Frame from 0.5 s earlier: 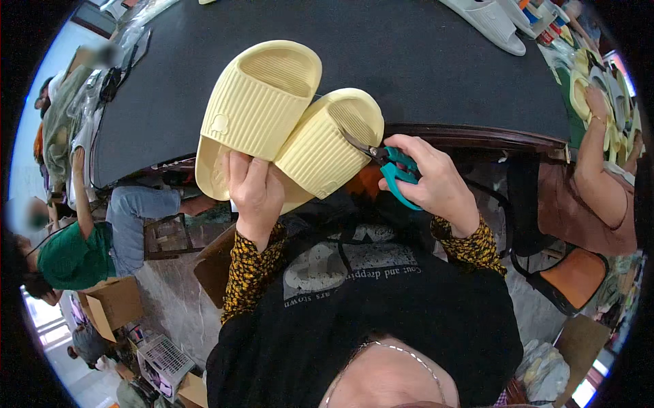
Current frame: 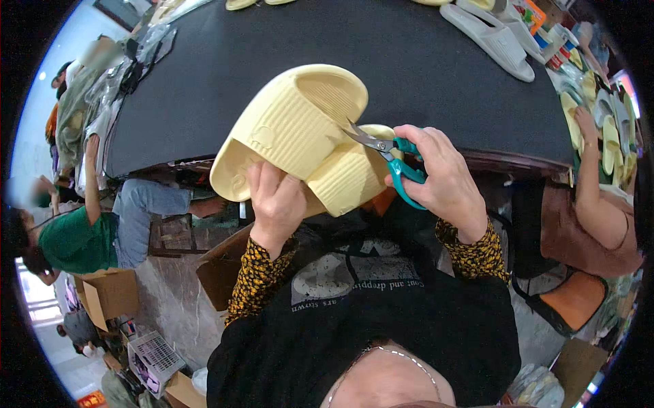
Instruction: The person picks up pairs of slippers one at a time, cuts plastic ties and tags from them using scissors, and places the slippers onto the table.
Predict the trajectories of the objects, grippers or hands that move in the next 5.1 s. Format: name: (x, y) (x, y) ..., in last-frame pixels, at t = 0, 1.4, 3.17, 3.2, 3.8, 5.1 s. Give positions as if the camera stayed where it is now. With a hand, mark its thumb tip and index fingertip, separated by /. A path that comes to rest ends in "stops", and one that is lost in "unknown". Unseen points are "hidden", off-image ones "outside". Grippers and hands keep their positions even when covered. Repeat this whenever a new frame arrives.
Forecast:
yellow slipper: (286, 128) (278, 102) (282, 102) (282, 103) (314, 106) (365, 95)
yellow slipper: (345, 175) (342, 128) (353, 121) (352, 122) (372, 120) (424, 89)
teal-handled scissors: (392, 155) (446, 123) (407, 129) (408, 130) (419, 120) (389, 49)
left hand: (296, 175)/(303, 159) (322, 103)/(316, 102) (324, 157)/(325, 143) (319, 153)/(319, 139) (296, 128)/(284, 109) (293, 91)/(291, 89)
right hand: (396, 175)/(402, 132) (434, 130)/(445, 103) (403, 136)/(409, 109) (403, 137)/(409, 110) (408, 131)/(420, 105) (392, 57)/(394, 37)

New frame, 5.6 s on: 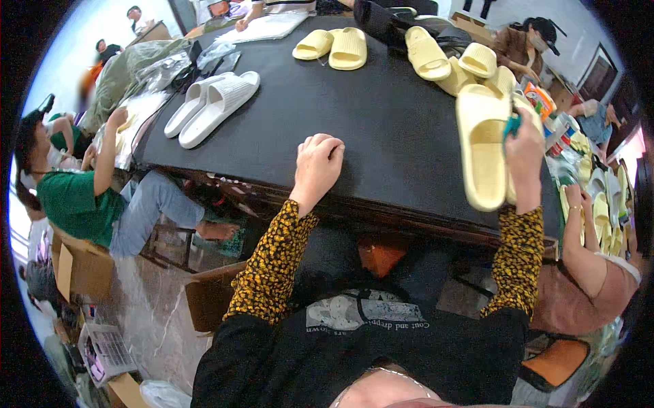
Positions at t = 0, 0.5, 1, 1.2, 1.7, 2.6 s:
yellow slipper: (482, 145) (514, 161) (520, 164) stops
yellow slipper: (521, 138) (536, 157) (551, 180) (551, 180) (551, 180) hidden
teal-handled scissors: (511, 122) (544, 144) (448, 136) (416, 136) (401, 144) (403, 144)
right hand: (512, 131)/(518, 109) (541, 145)/(551, 131) (442, 144)/(450, 119) (413, 144)/(417, 121) (406, 152)/(405, 133) (406, 151)/(406, 131)

